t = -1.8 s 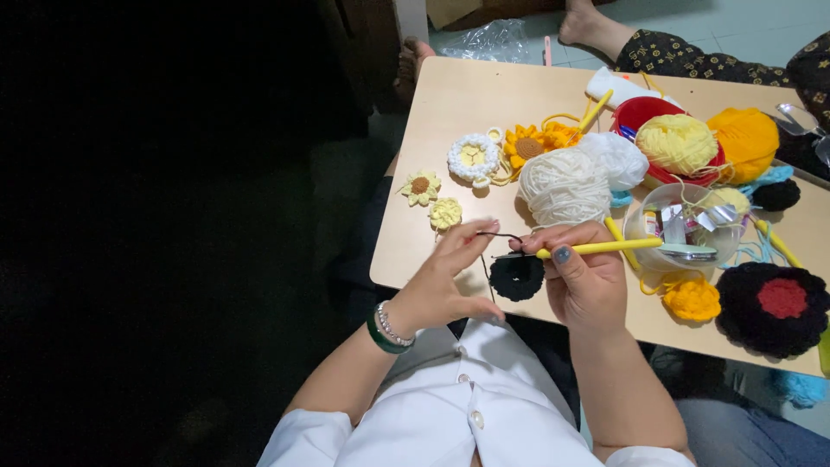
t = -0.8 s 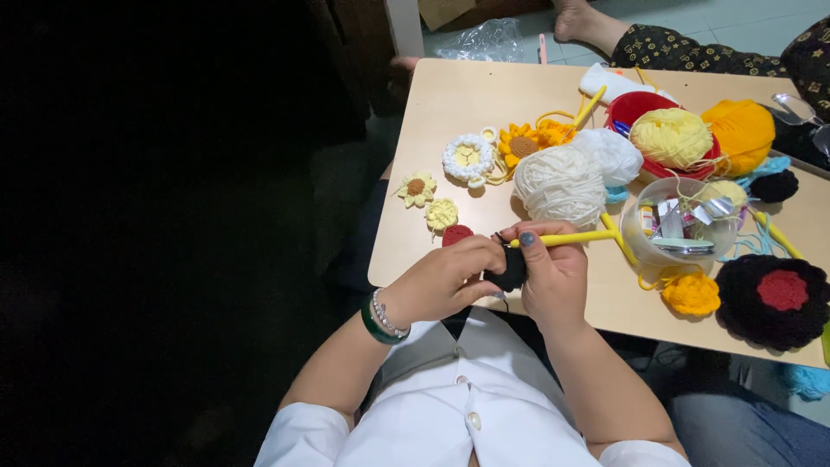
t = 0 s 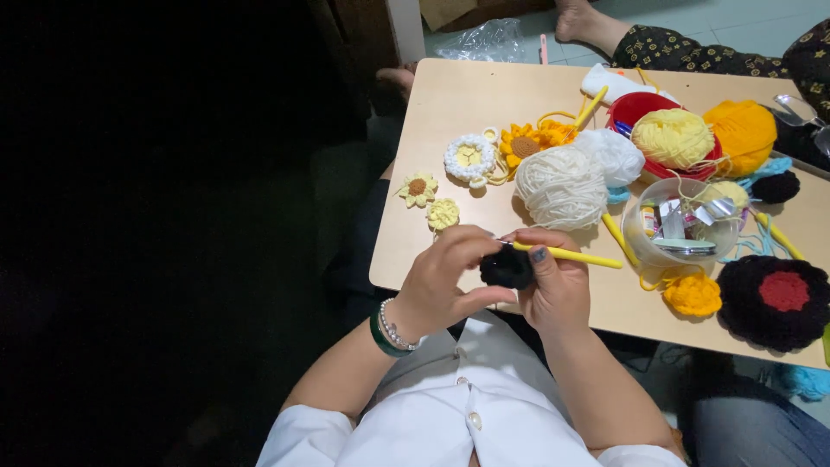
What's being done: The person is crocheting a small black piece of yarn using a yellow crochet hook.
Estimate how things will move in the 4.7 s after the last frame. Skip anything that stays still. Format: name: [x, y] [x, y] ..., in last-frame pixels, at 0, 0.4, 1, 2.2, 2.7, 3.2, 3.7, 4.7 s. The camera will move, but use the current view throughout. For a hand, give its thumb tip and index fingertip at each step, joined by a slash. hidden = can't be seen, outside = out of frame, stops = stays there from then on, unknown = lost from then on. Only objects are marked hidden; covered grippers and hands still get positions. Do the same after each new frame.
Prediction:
yellow crochet hook: [558, 253] [553, 251] [552, 230] [552, 248] [555, 249] [549, 261] [542, 271] [540, 259]
small black crochet piece: [506, 267] [512, 282] [524, 271] [497, 271] [491, 259] [486, 255] [470, 262] [475, 261]
left hand: [518, 298]/[499, 244] [472, 263]/[480, 273] [493, 282]/[494, 260] [496, 250]/[497, 219] [505, 286]/[492, 218] [479, 257]/[491, 216] [455, 228]/[495, 229] [470, 281]/[463, 209]
right hand: [536, 243]/[523, 237] [542, 249]/[528, 240] [544, 218]/[534, 219] [519, 241]/[515, 235] [518, 238]/[526, 233] [537, 244]/[521, 235] [531, 261]/[513, 244] [545, 256]/[532, 249]

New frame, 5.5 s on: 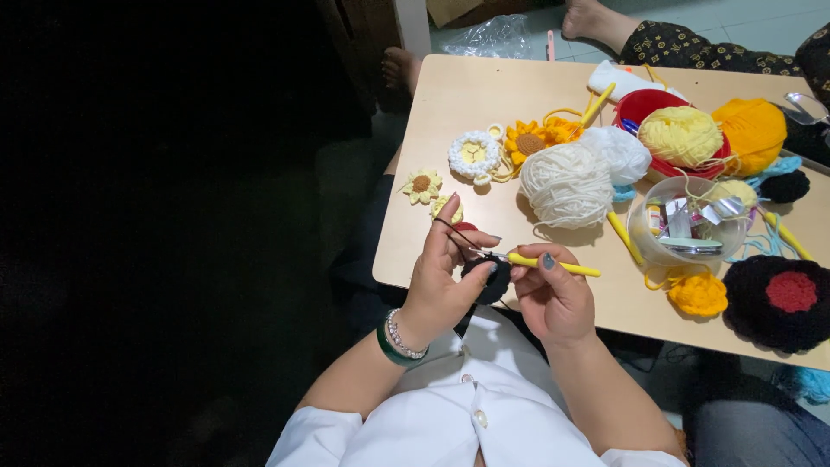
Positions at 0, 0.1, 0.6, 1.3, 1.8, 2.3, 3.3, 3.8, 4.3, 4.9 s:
yellow crochet hook: [538, 263] [538, 263] [547, 273] [547, 281] [566, 280] [550, 278] [539, 273] [537, 272] [553, 295] [569, 313]
small black crochet piece: [486, 278] [486, 278] [489, 285] [494, 283] [503, 287] [494, 276] [486, 260] [483, 260] [480, 286] [477, 305]
left hand: [492, 265]/[454, 196] [490, 263]/[451, 196] [490, 274]/[456, 198] [496, 269]/[459, 198] [451, 280]/[494, 210] [496, 263]/[458, 200] [487, 250]/[448, 198] [485, 250]/[446, 202] [485, 271]/[470, 207] [493, 293]/[502, 229]
right hand: [545, 258]/[527, 248] [545, 259]/[527, 248] [541, 263]/[524, 260] [528, 280]/[530, 275] [540, 282]/[537, 272] [536, 278]/[530, 270] [535, 269]/[528, 253] [540, 269]/[529, 254] [551, 300]/[536, 278] [562, 311]/[545, 300]

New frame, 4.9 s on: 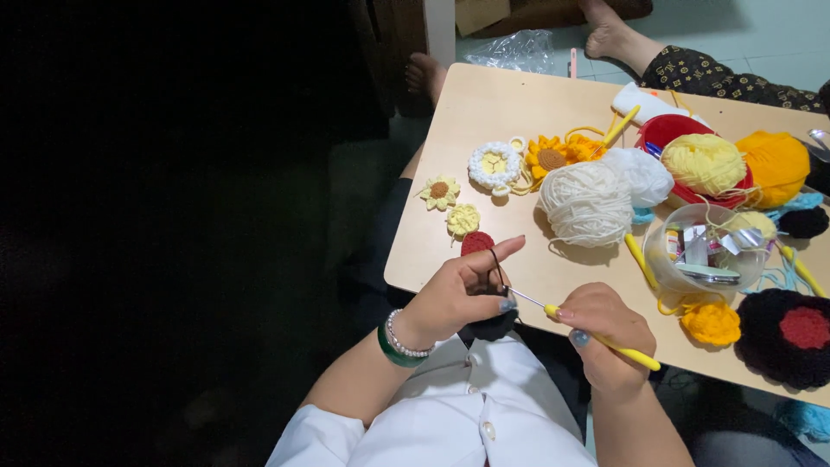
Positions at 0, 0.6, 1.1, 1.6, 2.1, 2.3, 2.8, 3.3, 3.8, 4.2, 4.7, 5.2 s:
yellow crochet hook: [586, 331] [574, 308] [576, 302] [564, 302] [577, 322] [587, 326] [603, 345] [592, 314] [577, 299] [572, 296] [568, 296] [585, 320]
small black crochet piece: [492, 315] [507, 303] [502, 303] [502, 288] [500, 304] [498, 308] [490, 328] [504, 321] [507, 312] [504, 299] [506, 293] [486, 313]
left hand: [509, 304]/[522, 241] [517, 292]/[490, 215] [508, 289]/[487, 214] [510, 277]/[454, 215] [512, 290]/[476, 208] [513, 293]/[489, 212] [505, 316]/[531, 249] [516, 320]/[527, 240] [517, 307]/[514, 231] [506, 289]/[484, 215] [508, 280]/[477, 214] [498, 307]/[506, 230]
right hand: [579, 328]/[562, 315] [571, 300]/[556, 290] [582, 293]/[563, 287] [568, 296]/[553, 281] [572, 326]/[560, 304] [579, 330]/[569, 306] [591, 353]/[572, 333] [588, 317]/[571, 307] [582, 297]/[564, 289] [572, 289]/[558, 282] [575, 295]/[561, 280] [580, 325]/[572, 311]

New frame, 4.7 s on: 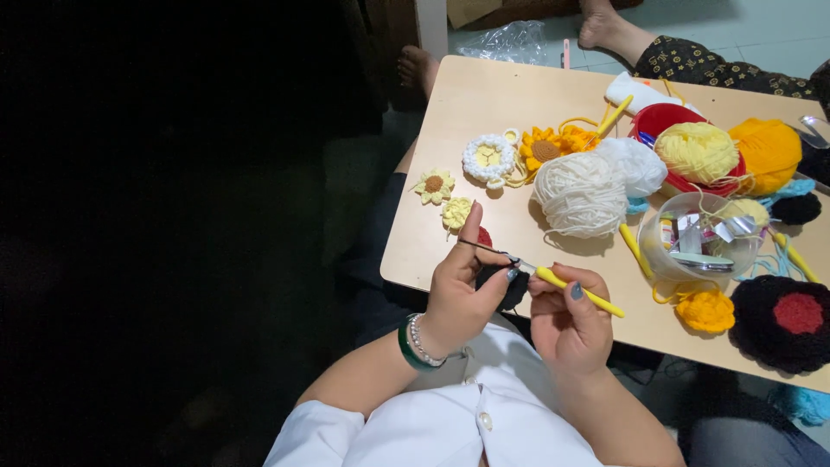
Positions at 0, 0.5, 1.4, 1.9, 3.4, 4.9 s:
yellow crochet hook: [565, 287] [582, 310] [562, 291] [561, 282] [537, 236] hidden
small black crochet piece: [503, 285] [484, 305] [505, 307] [512, 305] [506, 245] [524, 235]
left hand: [505, 273]/[473, 207] [496, 299]/[502, 223] [513, 296]/[504, 212] [517, 292]/[505, 217] [497, 245]/[504, 217] [489, 265]/[490, 248]
right hand: [572, 286]/[558, 271] [578, 316]/[570, 302] [567, 285]/[548, 285] [567, 272]/[552, 274] [543, 247]/[567, 230] [511, 241]/[525, 221]

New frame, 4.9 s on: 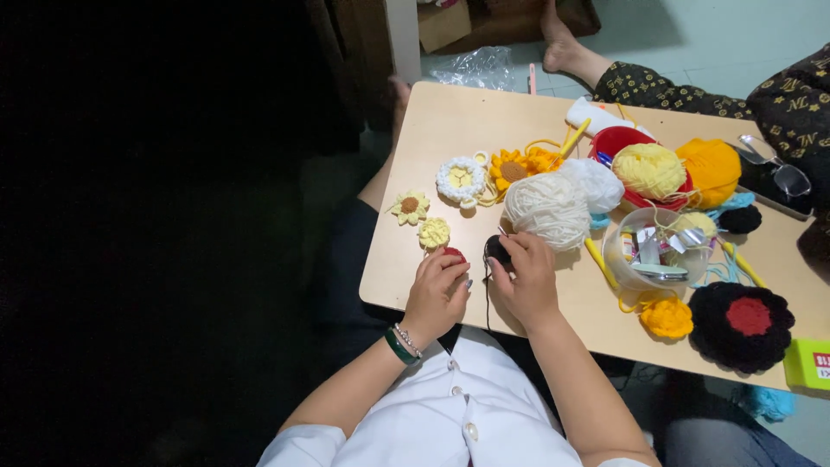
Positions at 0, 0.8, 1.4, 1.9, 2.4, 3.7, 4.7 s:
left hand: [468, 282]/[468, 265] [450, 284]/[459, 279] [436, 272]/[442, 273] [456, 398]/[486, 406] [415, 372]/[428, 348] [450, 343]/[436, 346] [434, 337]/[424, 340]
right hand: [488, 258]/[500, 239] [527, 244]/[535, 237] [542, 246]/[543, 243] [524, 256]/[520, 253] [516, 256]/[513, 250] [514, 261]/[515, 254] [535, 382]/[548, 393]

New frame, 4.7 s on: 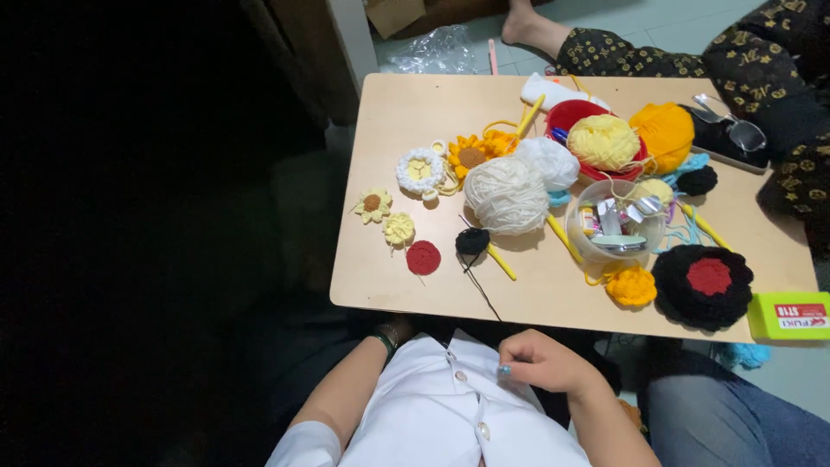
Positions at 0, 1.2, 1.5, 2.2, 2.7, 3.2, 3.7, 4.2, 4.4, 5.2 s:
yellow crochet hook: [493, 252] [493, 252] [493, 252] [473, 235] [477, 254] [470, 251] [458, 263] [469, 266] [475, 268] [484, 268]
small black crochet piece: [472, 243] [472, 243] [472, 243] [468, 248] [459, 273] [453, 273] [446, 286] [456, 281] [454, 282] [459, 270]
left hand: [411, 332]/[403, 335] [436, 321]/[430, 325] [433, 320]/[428, 326] [442, 278]/[446, 256] [464, 296]/[457, 246] [460, 293]/[453, 254] [445, 287]/[449, 245] [444, 277]/[428, 233] [434, 270]/[444, 244] [458, 287]/[444, 241]
right hand: [501, 370]/[515, 378] [504, 332]/[514, 353] [508, 331]/[516, 348] [470, 266]/[473, 232] [466, 286]/[460, 272] [465, 286]/[461, 270] [466, 273]/[455, 247] [471, 279]/[455, 259] [478, 277]/[466, 256] [467, 283]/[466, 256]

